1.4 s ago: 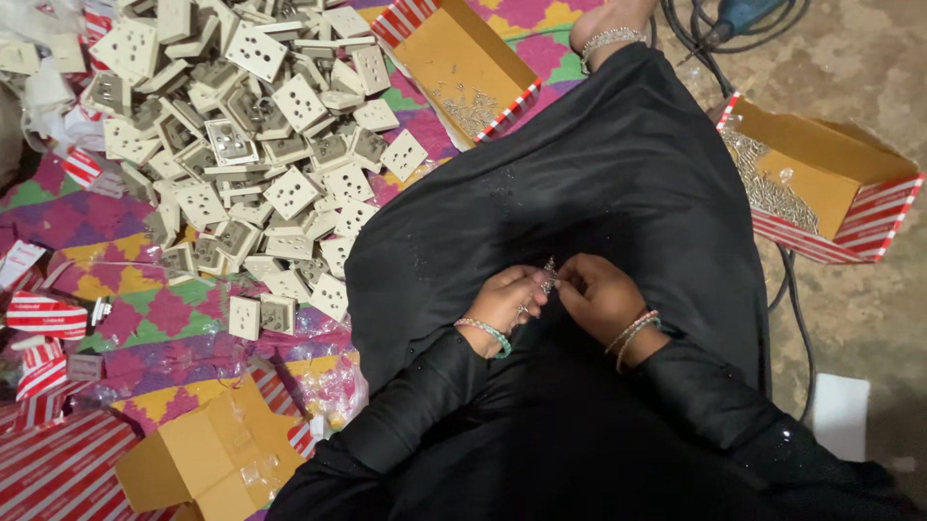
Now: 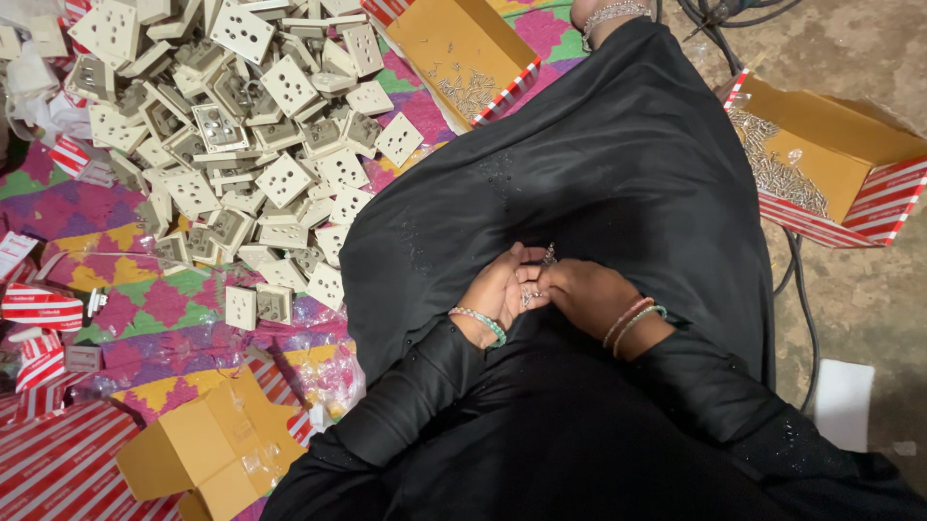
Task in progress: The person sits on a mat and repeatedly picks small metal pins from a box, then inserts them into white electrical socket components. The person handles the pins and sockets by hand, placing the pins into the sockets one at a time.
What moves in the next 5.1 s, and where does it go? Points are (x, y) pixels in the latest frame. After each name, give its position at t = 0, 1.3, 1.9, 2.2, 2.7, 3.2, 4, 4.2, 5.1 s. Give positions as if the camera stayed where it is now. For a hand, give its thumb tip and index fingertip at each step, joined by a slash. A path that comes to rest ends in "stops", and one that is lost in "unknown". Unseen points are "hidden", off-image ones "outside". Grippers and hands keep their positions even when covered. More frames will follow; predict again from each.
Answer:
left hand: (517, 244)/(547, 254) (539, 268)/(545, 274) (546, 278)/(549, 282) (539, 266)/(543, 286) (533, 272)/(545, 275) (539, 271)/(546, 289) (526, 262)/(552, 260) (527, 263)/(554, 263) (540, 278)/(542, 280)
right hand: (546, 285)/(546, 287) (554, 285)/(555, 277) (553, 286)/(555, 281) (557, 282)/(558, 275) (559, 280)/(562, 275) (560, 280)/(562, 276) (536, 303)/(526, 296) (531, 304)/(529, 301) (548, 285)/(549, 279)

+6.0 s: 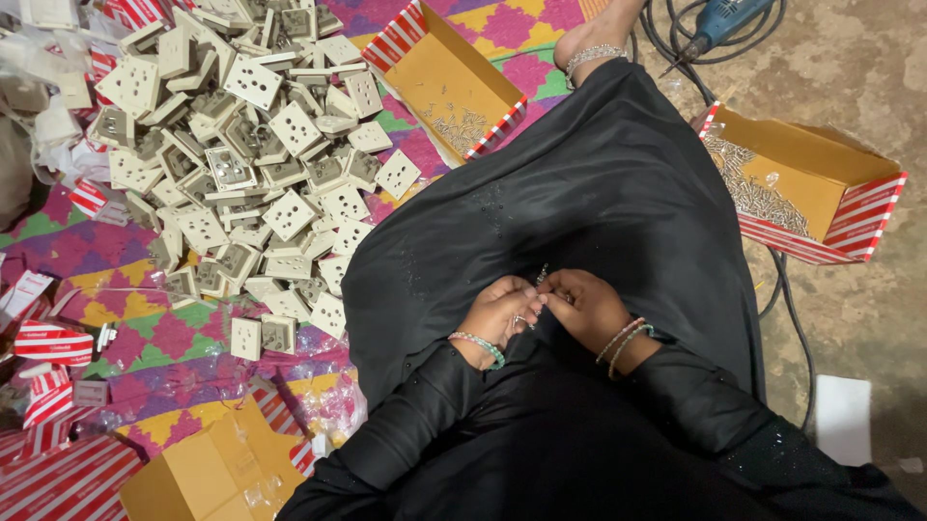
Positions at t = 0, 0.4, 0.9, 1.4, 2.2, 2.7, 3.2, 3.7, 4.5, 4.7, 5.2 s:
small clear plastic packet of screws: hidden hidden hidden (407, 336) (407, 336) (410, 343) (508, 245) hidden hidden hidden hidden
bunch of small metal pins: (519, 320) (518, 319) (516, 322) (517, 320) hidden hidden (521, 342) (514, 337) (520, 322) stops
left hand: (531, 288)/(534, 294) (531, 289)/(538, 297) (530, 284)/(538, 301) (531, 289)/(539, 291) (530, 297)/(539, 303) (502, 316)/(535, 306) (535, 312)/(541, 322) (525, 301)/(534, 312) (527, 296)/(534, 297) (529, 299)/(534, 299) (523, 290)/(534, 304)
right hand: (544, 296)/(543, 293) (545, 296)/(544, 290) (550, 291)/(550, 289) (548, 294)/(550, 291) (531, 293)/(528, 287) (409, 346)/(416, 337) (522, 253)/(531, 247) (647, 224)/(661, 210) (539, 298)/(532, 291) (535, 301)/(531, 292) (535, 307)/(538, 303)

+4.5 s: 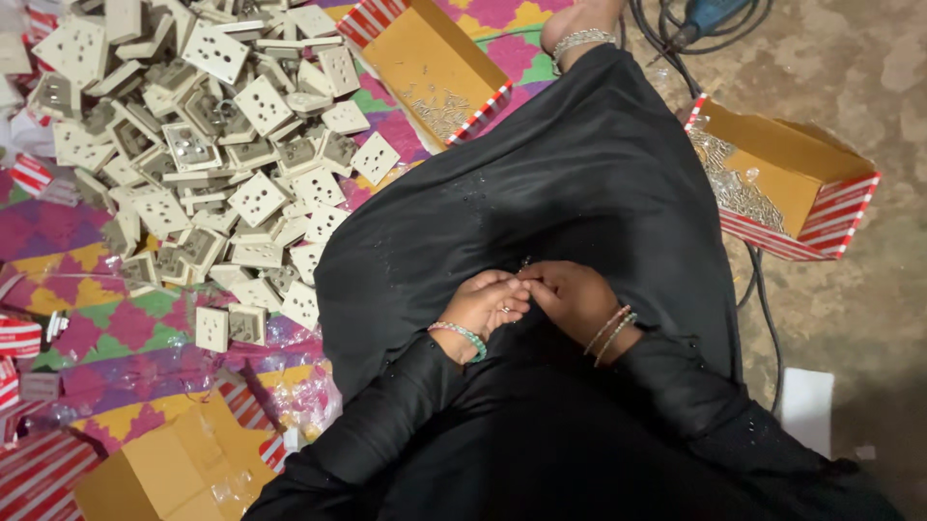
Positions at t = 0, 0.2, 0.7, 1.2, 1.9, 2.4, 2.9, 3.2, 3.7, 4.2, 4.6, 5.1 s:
left hand: (512, 281)/(519, 283) (515, 284)/(519, 285) (509, 275)/(519, 290) (510, 276)/(520, 291) (514, 278)/(518, 299) (519, 282)/(520, 297) (492, 263)/(515, 270) (489, 266)/(513, 270) (513, 278)/(520, 282) (515, 275)/(517, 285) (521, 280)/(524, 285) (521, 281)/(525, 285)
right hand: (527, 284)/(518, 276) (522, 287)/(518, 278) (523, 292)/(525, 288) (527, 288)/(530, 283) (532, 289)/(535, 284) (529, 294)/(533, 291) (543, 278)/(539, 272) (508, 316)/(506, 311) (528, 284)/(526, 278) stops

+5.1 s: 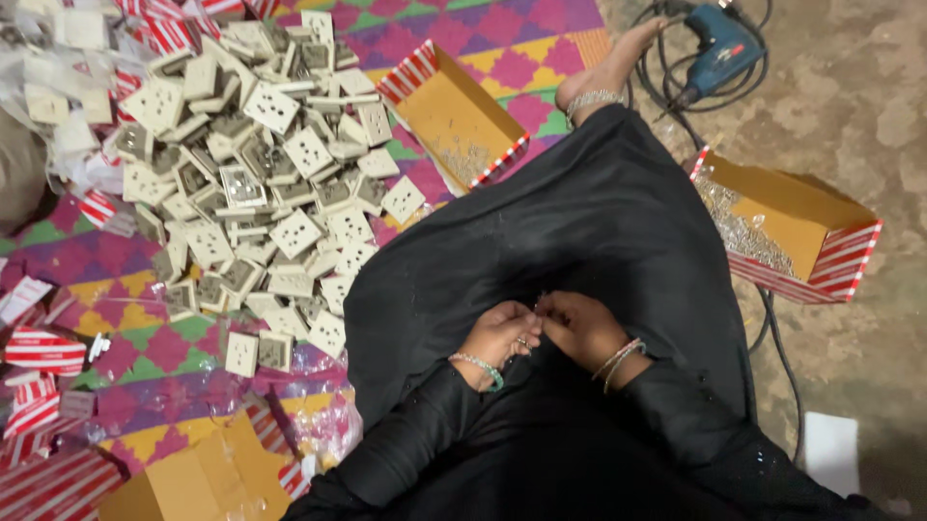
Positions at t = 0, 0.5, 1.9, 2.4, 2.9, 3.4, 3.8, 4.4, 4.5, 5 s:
left hand: (530, 315)/(534, 319) (519, 304)/(529, 320) (527, 320)/(531, 324) (500, 295)/(521, 302) (508, 299)/(531, 300) (513, 308)/(525, 308) (518, 314)/(524, 319) (525, 325)/(528, 323) (526, 325)/(528, 323) (517, 310)/(523, 323)
right hand: (538, 322)/(537, 313) (534, 324)/(536, 320) (536, 325)/(539, 321) (553, 311)/(548, 303) (522, 333)/(518, 332) (532, 319)/(531, 315) stops

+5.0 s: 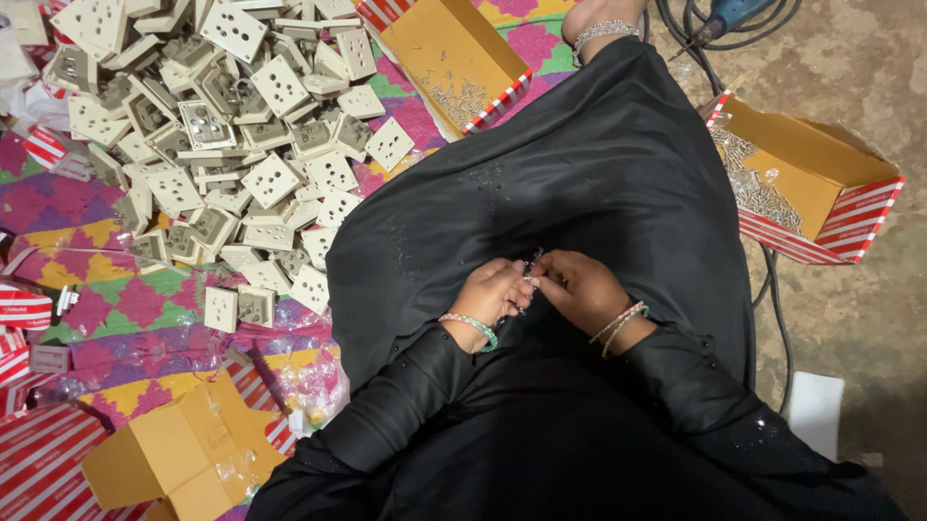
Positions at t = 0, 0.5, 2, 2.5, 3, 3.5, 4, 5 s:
bunch of small metal pins: (517, 307) (514, 308) hidden hidden (529, 288) (766, 160) hidden hidden
left hand: (521, 263)/(526, 277) (523, 269)/(532, 283) (506, 256)/(537, 272) (508, 239)/(535, 261) (428, 19)/(441, 29) (483, 197)/(490, 203) (500, 214)/(495, 212) (504, 216)/(497, 214)
right hand: (537, 281)/(536, 275) (547, 275)/(545, 273) (513, 321)/(512, 309) (524, 325)/(521, 305) (530, 279)/(535, 272) (750, 152)/(761, 145) (682, 165)/(686, 145) (737, 174)/(735, 166)

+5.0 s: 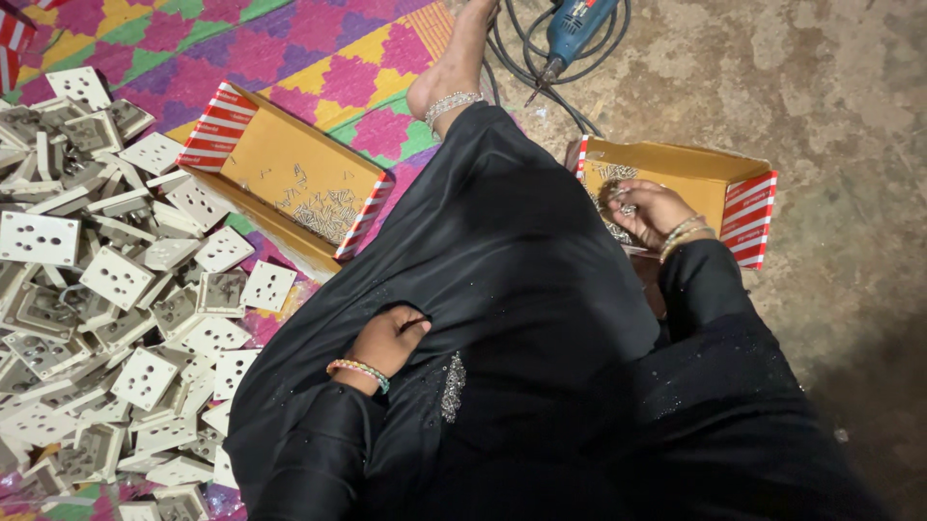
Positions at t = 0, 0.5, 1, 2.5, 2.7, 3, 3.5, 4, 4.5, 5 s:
handful of small metal pins: (623, 201) (646, 201) (601, 239) (458, 367) (459, 375) (455, 374) (467, 385) stops
left hand: (427, 324)/(421, 322) (431, 329)/(426, 325) (430, 315)/(447, 317) (430, 335)/(470, 341) (433, 335)/(464, 349) (448, 347)/(466, 343) (473, 357)/(473, 356) (469, 348)/(475, 356) (466, 350)/(472, 356) (457, 350)/(472, 362)
right hand: (625, 193)/(620, 187) (656, 179)/(644, 180) (612, 217)/(596, 221) (470, 377)/(465, 367) (464, 378)/(459, 373) (470, 370)/(465, 361) (476, 369)/(470, 362) (482, 366)/(475, 359) stops

